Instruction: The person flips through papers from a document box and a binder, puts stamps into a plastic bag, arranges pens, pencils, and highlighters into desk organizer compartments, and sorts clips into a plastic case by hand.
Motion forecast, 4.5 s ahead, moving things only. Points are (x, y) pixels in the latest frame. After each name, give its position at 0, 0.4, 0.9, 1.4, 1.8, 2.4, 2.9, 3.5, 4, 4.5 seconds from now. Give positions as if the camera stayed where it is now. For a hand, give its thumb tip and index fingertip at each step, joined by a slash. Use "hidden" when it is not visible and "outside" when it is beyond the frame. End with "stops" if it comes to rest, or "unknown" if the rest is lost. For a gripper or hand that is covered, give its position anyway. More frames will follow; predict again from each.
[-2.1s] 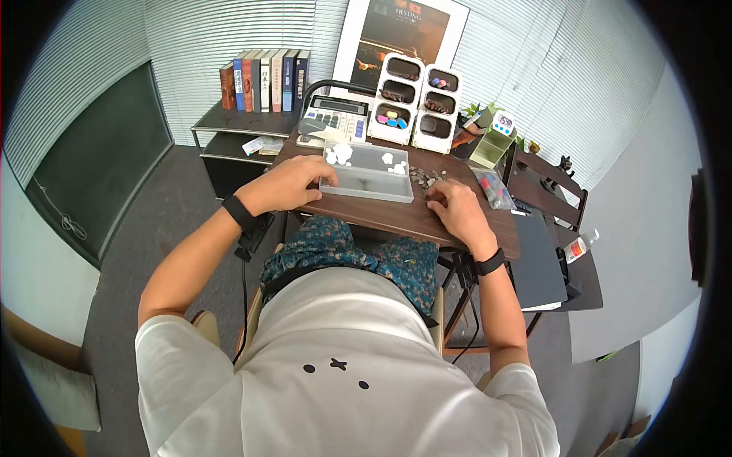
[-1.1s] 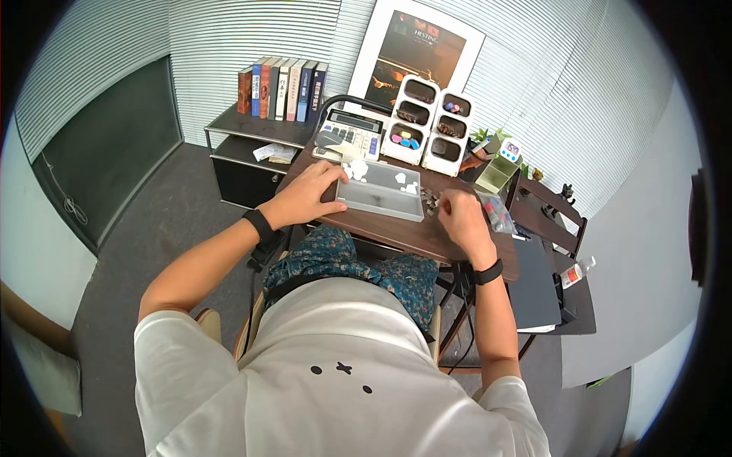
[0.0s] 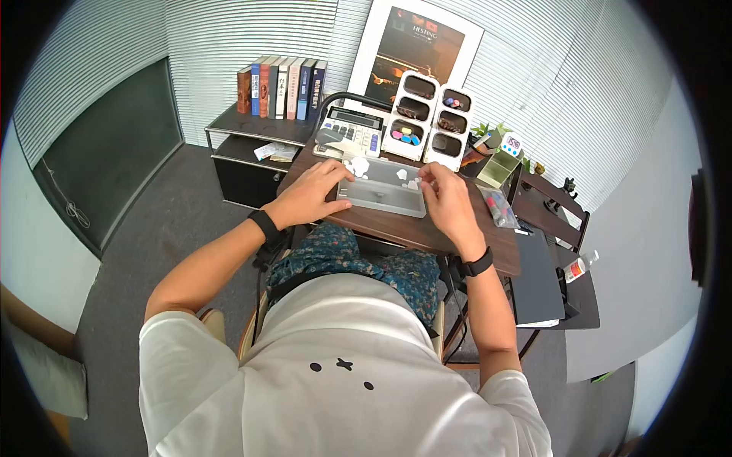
right hand: (424, 186)/(426, 179) (435, 204)/(431, 197) (438, 199)/(436, 193) (435, 207)/(434, 196) (441, 203)/(439, 202) (430, 187)/(433, 186) (449, 213)/(446, 207) (449, 205)/(450, 195) (450, 206)/(447, 205) (440, 203)/(438, 197)

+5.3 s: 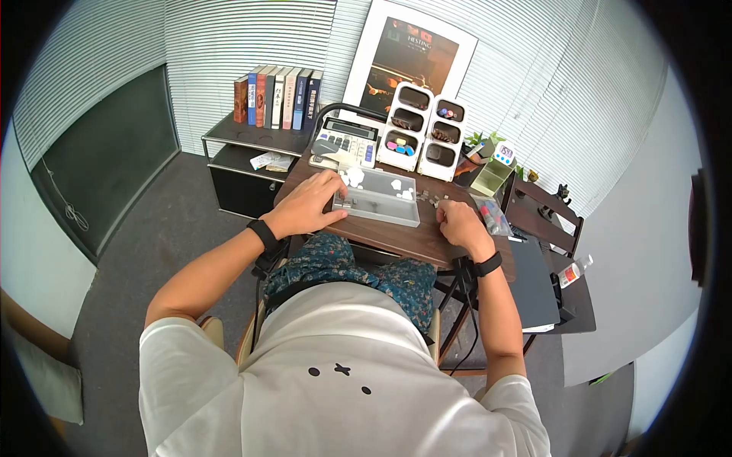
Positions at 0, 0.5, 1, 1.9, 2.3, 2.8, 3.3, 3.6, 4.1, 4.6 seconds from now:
right hand: (447, 222)/(443, 219) (443, 213)/(444, 203) (439, 196)/(440, 196) (426, 196)/(428, 190) (432, 210)/(432, 202) (432, 203)/(433, 201) (426, 199)/(423, 188) (438, 204)/(431, 201) (424, 201)/(423, 193) (434, 190)/(428, 180)

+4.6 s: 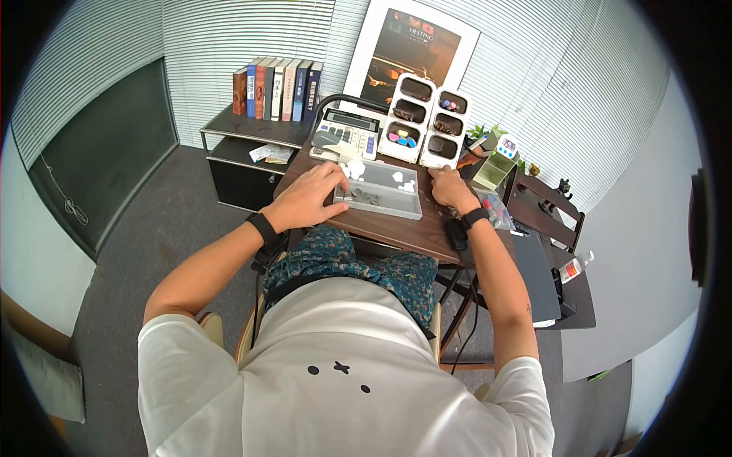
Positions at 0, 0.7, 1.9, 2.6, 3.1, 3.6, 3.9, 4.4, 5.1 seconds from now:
right hand: (436, 183)/(429, 172) (432, 185)/(430, 174) (432, 186)/(425, 175) (427, 192)/(426, 191) (433, 180)/(431, 171) (441, 200)/(438, 199) (440, 199)/(439, 196) (443, 209)/(444, 201) (447, 203)/(443, 200)

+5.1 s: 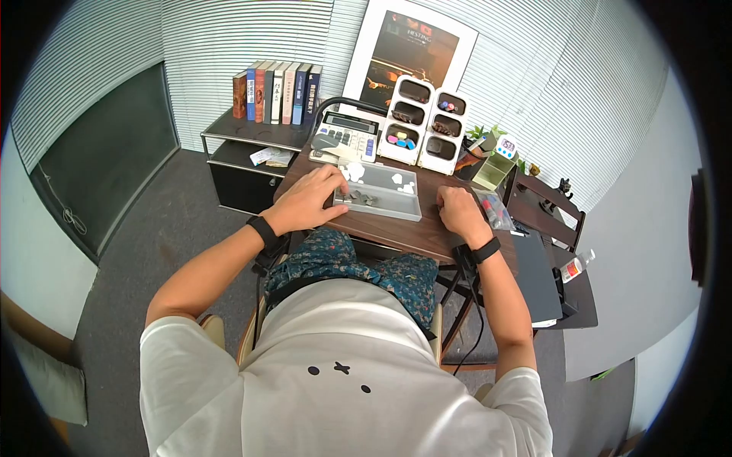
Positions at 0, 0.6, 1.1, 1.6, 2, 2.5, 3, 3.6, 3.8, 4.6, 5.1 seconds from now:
small metal clip: hidden hidden hidden hidden hidden hidden hidden hidden hidden (443, 196) (428, 190)
right hand: (446, 204)/(443, 202) (441, 210)/(443, 201) (446, 210)/(448, 202) (451, 212)/(447, 207) (439, 206)/(443, 196) (443, 205)/(439, 202) (445, 221)/(445, 214) (440, 210)/(441, 207) (426, 195)/(425, 184) (445, 196)/(444, 191) (431, 192)/(432, 189)

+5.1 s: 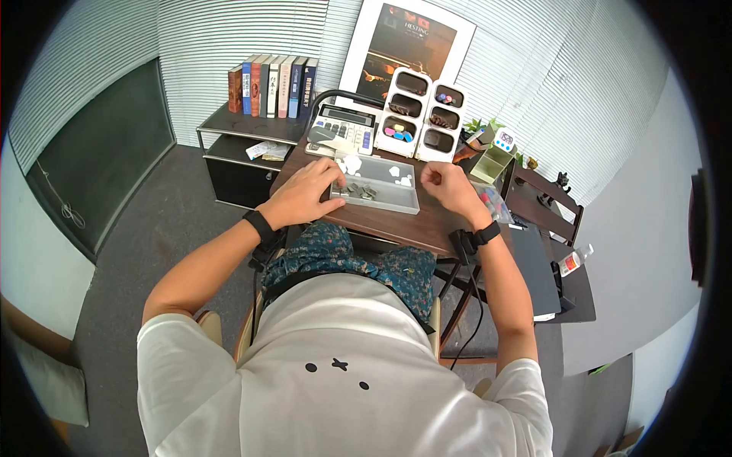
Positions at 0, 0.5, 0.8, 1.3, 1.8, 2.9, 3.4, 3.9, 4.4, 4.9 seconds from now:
small metal clip: (426, 183) (411, 176) (388, 195) (388, 195) (388, 195) (388, 195) hidden hidden hidden hidden
right hand: (429, 184)/(430, 182) (414, 175)/(414, 173) (415, 176)/(411, 170) (407, 188)/(404, 184) (410, 187)/(405, 184) (407, 192)/(406, 185) (402, 194)/(406, 190) (421, 180)/(412, 176) (450, 203)/(451, 196) (441, 201)/(443, 196)

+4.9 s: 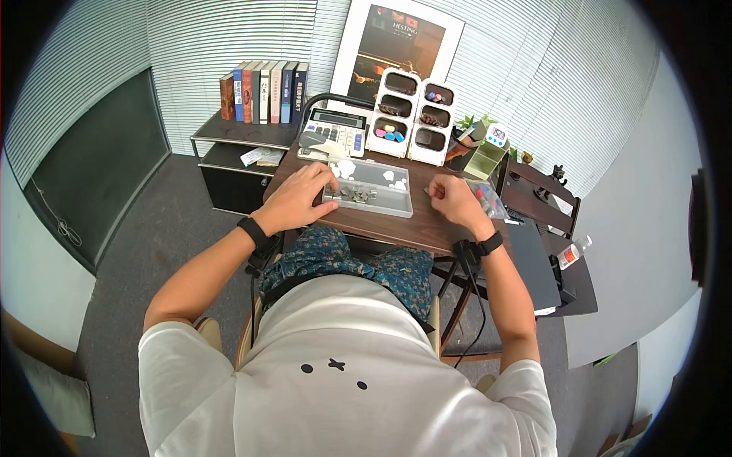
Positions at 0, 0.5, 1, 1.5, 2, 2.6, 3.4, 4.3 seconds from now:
left hand: (334, 206)/(332, 190) (334, 206)/(332, 189) (334, 206)/(332, 189) (334, 207)/(332, 190) (332, 206)/(331, 190) (339, 213)/(343, 192) (381, 171)/(385, 162) (404, 193)/(402, 183)
right hand: (434, 199)/(436, 194) (426, 175)/(426, 167) (432, 198)/(429, 194) (418, 189)/(420, 181) (438, 206)/(436, 200) (417, 217)/(422, 212) (478, 228)/(475, 227) (490, 236)/(488, 234)

